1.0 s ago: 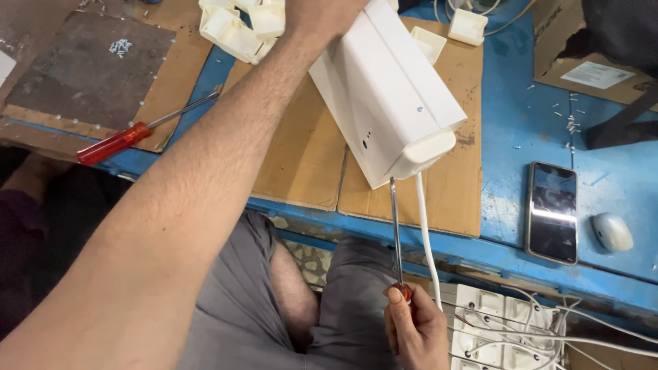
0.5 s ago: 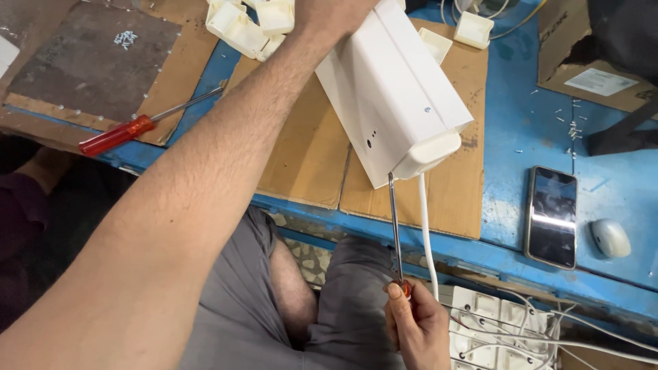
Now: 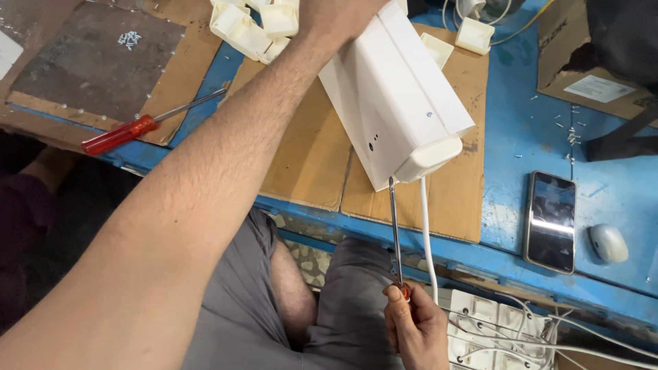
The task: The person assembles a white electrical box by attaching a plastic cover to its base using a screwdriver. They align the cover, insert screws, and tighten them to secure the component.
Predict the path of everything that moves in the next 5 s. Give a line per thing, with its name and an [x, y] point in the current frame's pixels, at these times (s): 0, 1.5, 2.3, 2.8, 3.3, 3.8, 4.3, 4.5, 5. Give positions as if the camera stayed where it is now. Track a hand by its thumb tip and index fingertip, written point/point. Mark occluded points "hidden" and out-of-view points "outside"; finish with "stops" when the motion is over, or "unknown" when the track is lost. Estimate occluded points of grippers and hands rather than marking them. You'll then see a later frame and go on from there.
red-handled screwdriver: [398, 259] [365, 258] [369, 265] [362, 273] [327, 298] [339, 295] [359, 274] [412, 275] [439, 268]
right hand: [393, 291]/[385, 296] [354, 291]/[362, 286] [357, 296]/[362, 297] [362, 306]/[361, 293] [342, 325]/[316, 313] [344, 326]/[326, 313] [349, 321]/[356, 298] [386, 319]/[407, 294] [418, 313]/[452, 291]

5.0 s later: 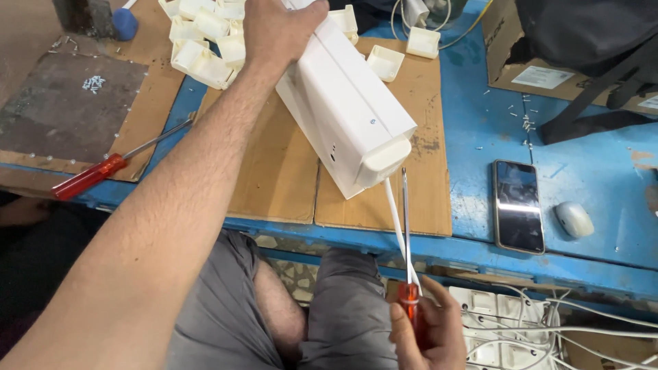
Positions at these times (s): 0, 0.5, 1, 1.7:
red-handled screwdriver: [408, 262] [444, 259] [469, 219] [459, 198]
right hand: [395, 310]/[425, 283] [435, 303]/[447, 282] [459, 232]/[477, 213] [406, 153]/[380, 177]

